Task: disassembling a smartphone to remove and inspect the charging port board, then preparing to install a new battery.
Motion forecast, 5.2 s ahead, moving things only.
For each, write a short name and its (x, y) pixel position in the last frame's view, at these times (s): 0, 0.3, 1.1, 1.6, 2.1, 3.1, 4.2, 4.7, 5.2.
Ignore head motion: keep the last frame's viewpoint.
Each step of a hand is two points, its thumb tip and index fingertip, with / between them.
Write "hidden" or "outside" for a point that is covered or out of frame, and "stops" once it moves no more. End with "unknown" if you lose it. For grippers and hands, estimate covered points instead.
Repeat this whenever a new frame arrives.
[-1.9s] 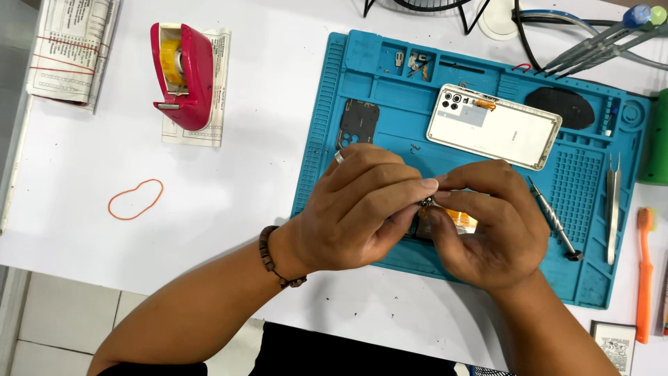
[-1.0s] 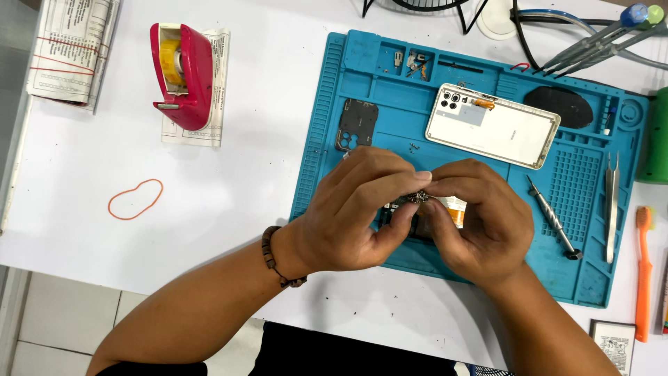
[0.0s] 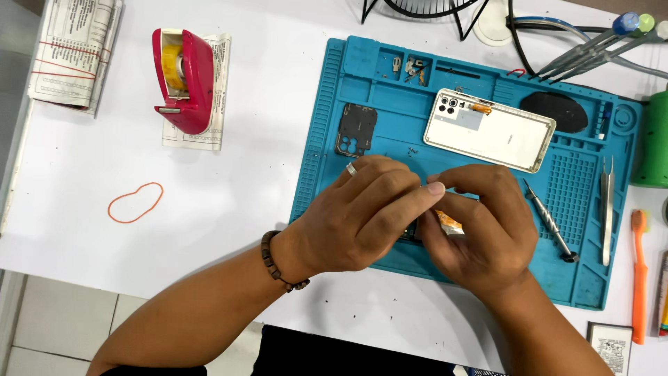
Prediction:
small charging port board: hidden hidden (415, 186) (383, 145) (375, 72) (386, 58) stops
left hand: (412, 197)/(434, 187) (423, 200)/(438, 188) (412, 191)/(424, 168) (385, 150)/(395, 121) (378, 84)/(391, 50) (361, 169)/(379, 127) (492, 279)/(518, 254) (492, 279)/(510, 256) (485, 273)/(502, 251)
right hand: (427, 198)/(433, 199) (432, 193)/(431, 193) (462, 168)/(453, 174) (422, 151)/(422, 152) (499, 202)/(497, 202) (443, 238)/(456, 201) outside outside outside

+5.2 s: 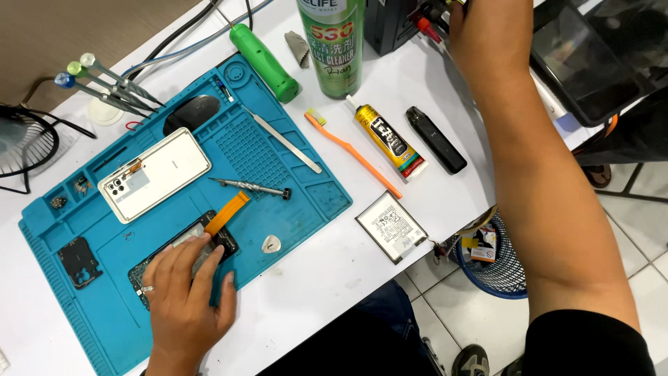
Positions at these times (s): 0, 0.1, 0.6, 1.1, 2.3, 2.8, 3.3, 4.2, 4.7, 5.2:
cream power supply cable with clips: (484, 219) (484, 219) (484, 219) (484, 219) (484, 219) (472, 251) (472, 243) (481, 242) (478, 241) (474, 245)
left hand: (230, 273)/(221, 249) (229, 274)/(222, 250) (231, 276)/(222, 252) (229, 275)/(222, 254) (232, 288)/(220, 262) (233, 291)/(219, 264) stops
right hand: (462, 7)/(471, 14) (456, 2)/(470, 17) (457, 6)/outside (461, 7)/outside (486, 249)/(489, 238) (441, 257)/(441, 251) (443, 253)/(442, 250) (444, 254)/(441, 251) (443, 257)/(439, 250) (443, 258)/(442, 256)

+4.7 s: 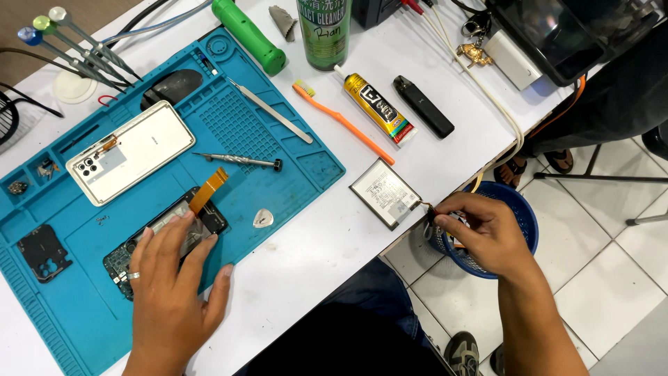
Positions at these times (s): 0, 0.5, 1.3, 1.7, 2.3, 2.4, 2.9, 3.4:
right hand: (438, 220)/(433, 215) (439, 220)/(437, 219) (445, 240)/(441, 231) (425, 227)/(427, 224) (434, 223)/(433, 220) (434, 221)/(433, 219) (435, 220)/(435, 219) (431, 239)/(429, 238)

